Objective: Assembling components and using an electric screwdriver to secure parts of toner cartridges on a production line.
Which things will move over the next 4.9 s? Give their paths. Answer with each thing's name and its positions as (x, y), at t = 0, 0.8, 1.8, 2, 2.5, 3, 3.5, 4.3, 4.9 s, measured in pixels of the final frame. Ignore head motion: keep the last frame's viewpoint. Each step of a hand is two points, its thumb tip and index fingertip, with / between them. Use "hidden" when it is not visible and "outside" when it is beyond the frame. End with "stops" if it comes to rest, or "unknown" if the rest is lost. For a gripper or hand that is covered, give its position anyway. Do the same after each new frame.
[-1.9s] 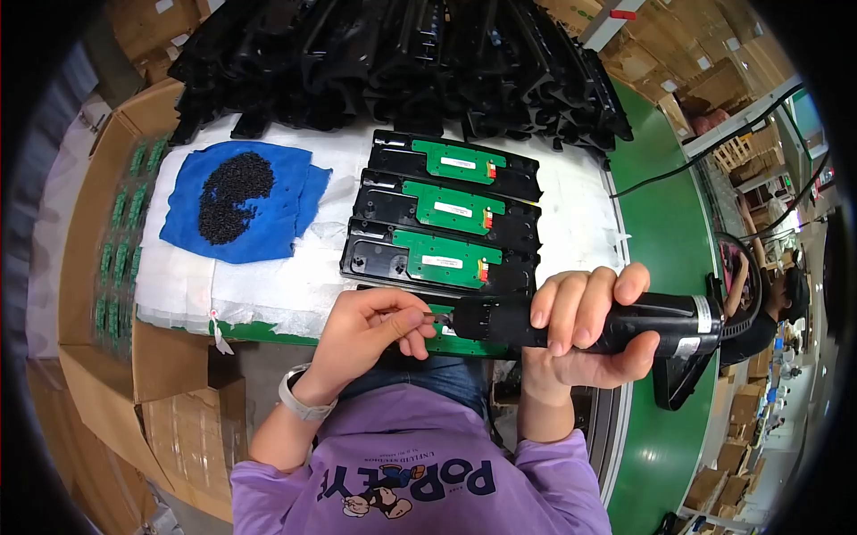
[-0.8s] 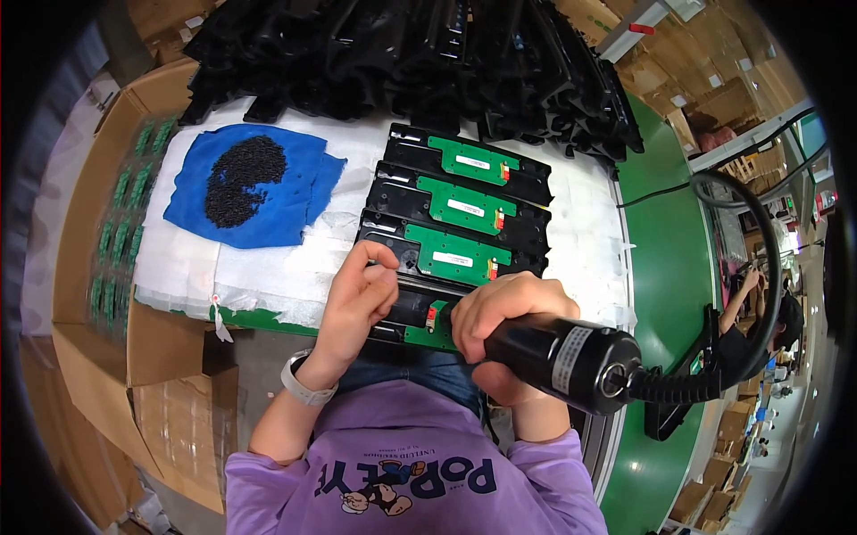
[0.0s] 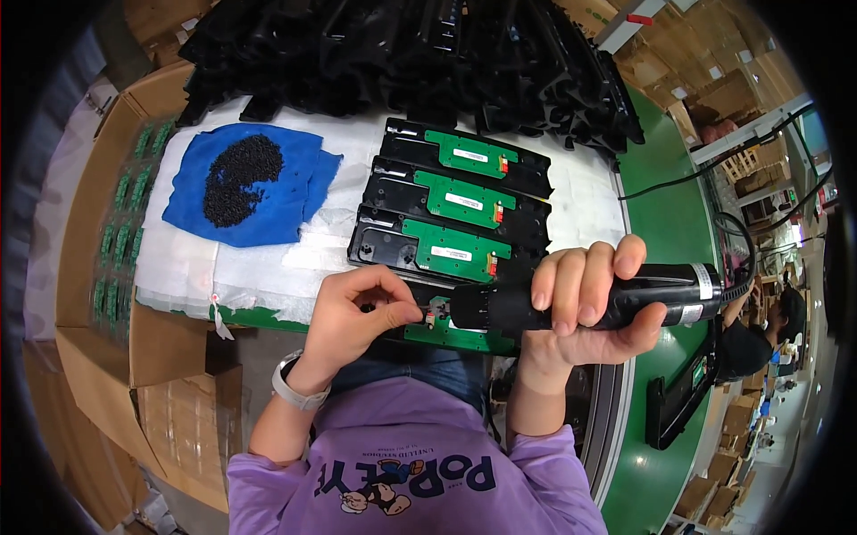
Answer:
black electric screwdriver: (596, 298) (610, 329) (621, 330) (657, 263) (625, 257) stops
black panel with green circuit board: (459, 202) (459, 202) (459, 202) (459, 202) (470, 202) (465, 156) (472, 150) (463, 174) (463, 174)
black panel with green circuit board: (449, 253) (449, 253) (449, 253) (449, 253) (449, 253) (449, 253) (449, 253) (465, 148) (456, 152)
left hand: (417, 311)/(411, 305) (450, 364)/(442, 311) (443, 352)/(439, 313) (419, 314)/(421, 284) (368, 211)/(383, 179) (362, 137)/(362, 137) (373, 187)/(368, 160) (375, 126)/(367, 118) (367, 115)/(368, 120)
right hand: (670, 313)/(632, 264) (621, 352)/(597, 298) (594, 366)/(596, 302) (620, 266)/(637, 238) (546, 256)/(541, 224) (539, 166)/(544, 156) (535, 176)/(554, 161) (534, 148)/(547, 136) (507, 171)/(539, 144)

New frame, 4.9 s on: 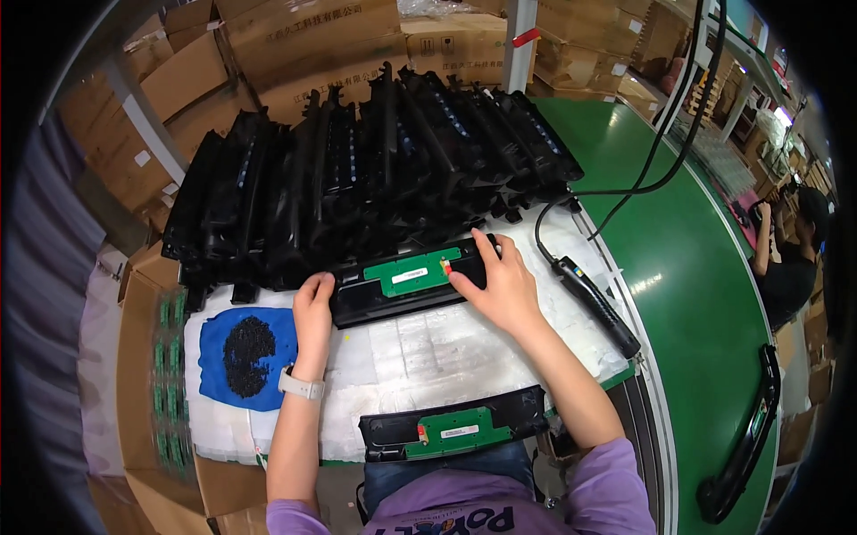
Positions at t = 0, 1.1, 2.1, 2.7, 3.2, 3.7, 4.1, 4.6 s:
black panel with green circuit board: (455, 427) (436, 350) (436, 330) (425, 328) stops
black plastic panel housing: hidden hidden (437, 132) (453, 249) (427, 382) (455, 380) (455, 380) (437, 377)
black plastic panel housing: hidden hidden (189, 193) (189, 193) (189, 193) (196, 170) (198, 168) (223, 178)
left hand: (326, 273)/(332, 273) (417, 386)/(424, 362) (418, 365)/(423, 343) (383, 354)/(378, 340) (230, 245)/(225, 242) (222, 166)/(209, 174) (210, 171)/(204, 178) (185, 230)/(188, 232)
right hand: (458, 277)/(480, 234) (457, 311)/(456, 277) (399, 114)/(407, 102) (480, 244)/(491, 241) (469, 359)/(463, 343) outside (491, 447)/(489, 409) (459, 400)/(451, 364)

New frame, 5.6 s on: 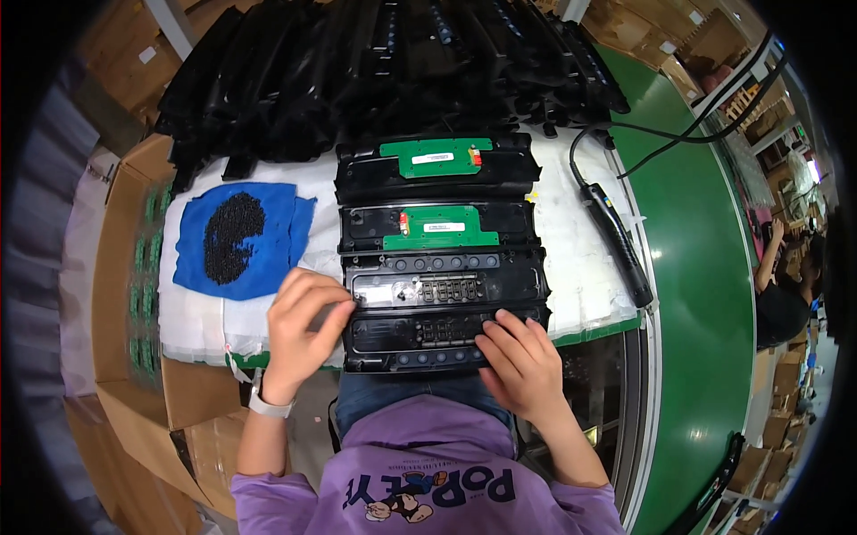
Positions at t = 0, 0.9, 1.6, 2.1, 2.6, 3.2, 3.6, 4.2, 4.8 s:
green circuit board: hidden (164, 305) (186, 297) (170, 303) (232, 357) (452, 301) (437, 276) stops
green circuit board: hidden (190, 301) (195, 300) (167, 308) (220, 365) (307, 265) (320, 270) (287, 267) (451, 329)
left hand: (347, 306)/(341, 301) (171, 330)/(163, 331) (194, 312)/(176, 305) (171, 317)/(161, 318) (220, 390)/(221, 323) (339, 283)/(330, 254) (351, 283)/(332, 252) (306, 271)/(316, 240) (420, 387)/(396, 330)
right hand: (489, 370)/(482, 340) (297, 388)/(264, 372) (271, 371)/(252, 351) (263, 374)/(246, 354) (298, 384)/(270, 349) (489, 335)/(474, 305) (465, 305)/(455, 279) (451, 313)/(446, 282) (478, 315)/(467, 303)

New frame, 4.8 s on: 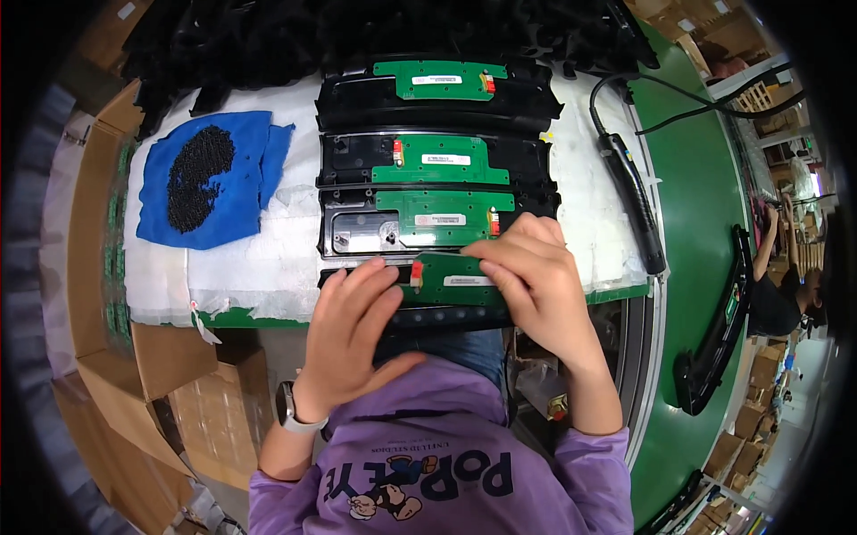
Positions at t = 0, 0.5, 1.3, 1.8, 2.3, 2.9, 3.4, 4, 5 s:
left hand: (417, 348)/(393, 281) (411, 330)/(415, 293) (192, 170)/(184, 173) (176, 171)/(175, 163) (169, 162)/(172, 155) stops
right hand: (489, 266)/(478, 251) (475, 291)/(468, 265) (517, 300)/(527, 283) (535, 368)/(533, 338) (471, 477)/(458, 458) (457, 510)/(438, 497) (466, 534)/(442, 527) outside outside

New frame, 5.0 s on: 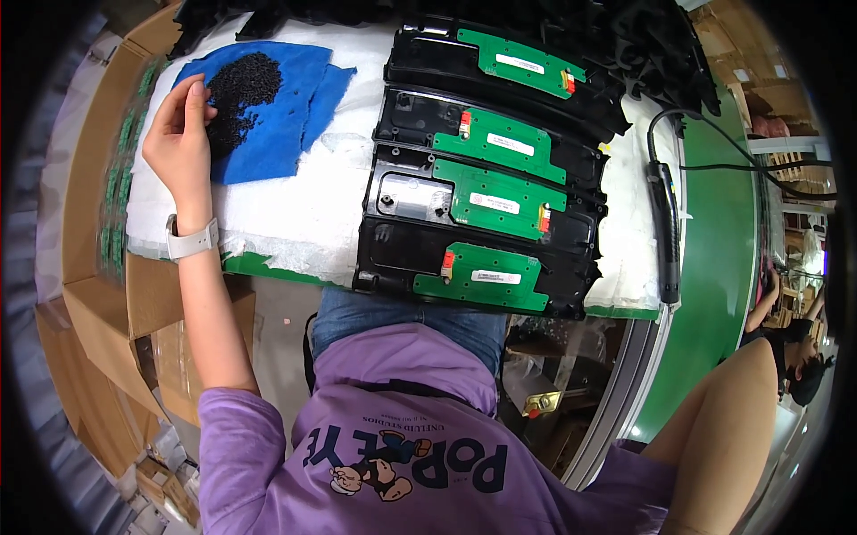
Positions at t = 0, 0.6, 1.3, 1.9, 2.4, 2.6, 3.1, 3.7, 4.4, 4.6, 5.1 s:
black electric screwdriver: (666, 231) (666, 231) (666, 231) (665, 209) (802, 124) hidden (756, 49) (731, 46) (661, 40) (648, 50) (704, 36)
left hand: (198, 85)/(202, 75) (203, 81)/(206, 74) (208, 72)/(217, 67) (367, 53)/(381, 60) (495, 64)/(508, 84) (491, 101)/(497, 109) (486, 119)/(493, 120) (480, 131)/(486, 122) (431, 63)/(454, 72) (440, 67)/(457, 83) (455, 74)/(462, 80)
right hand: outside (663, 528)/outside (676, 303)/(705, 285) (653, 213)/(666, 208) unknown

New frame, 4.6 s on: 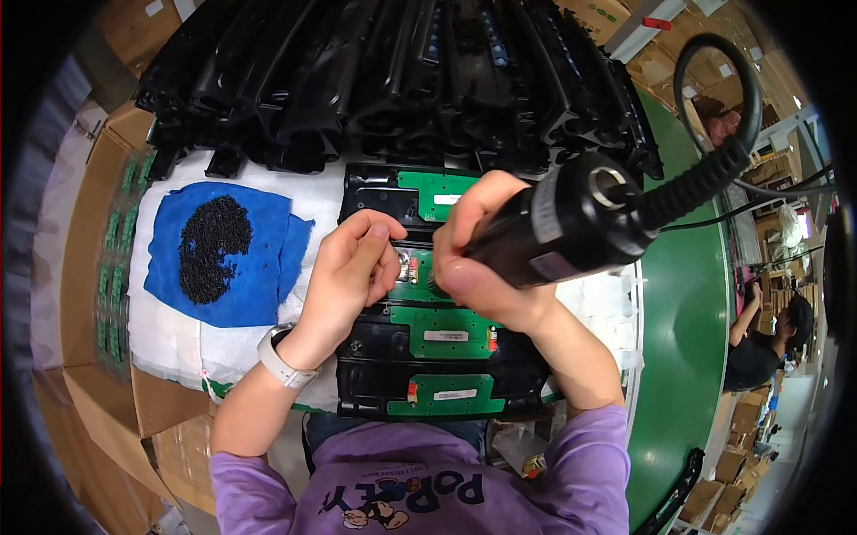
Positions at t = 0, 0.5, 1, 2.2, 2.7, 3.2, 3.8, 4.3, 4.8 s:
black electric screwdriver: (549, 230) (597, 218) (615, 228) (567, 276) (518, 321) (614, 277) (623, 255) (651, 266) (649, 272)
left hand: (384, 225)/(401, 236) (398, 232)/(405, 233) (423, 267)/(423, 267) (376, 231)/(398, 224) (375, 216)/(398, 232) (376, 217)/(397, 221) (423, 264)/(440, 271) (424, 264)/(434, 267) (425, 273)/(438, 265)
right hand: (439, 272)/(461, 227) (558, 252)/(541, 190) (691, 223)/(656, 162) (461, 332)/(470, 271) (429, 345)/(448, 320) (582, 329)/(564, 258) (674, 284)/(639, 204) (706, 293)/(675, 220) (687, 295)/(656, 223)

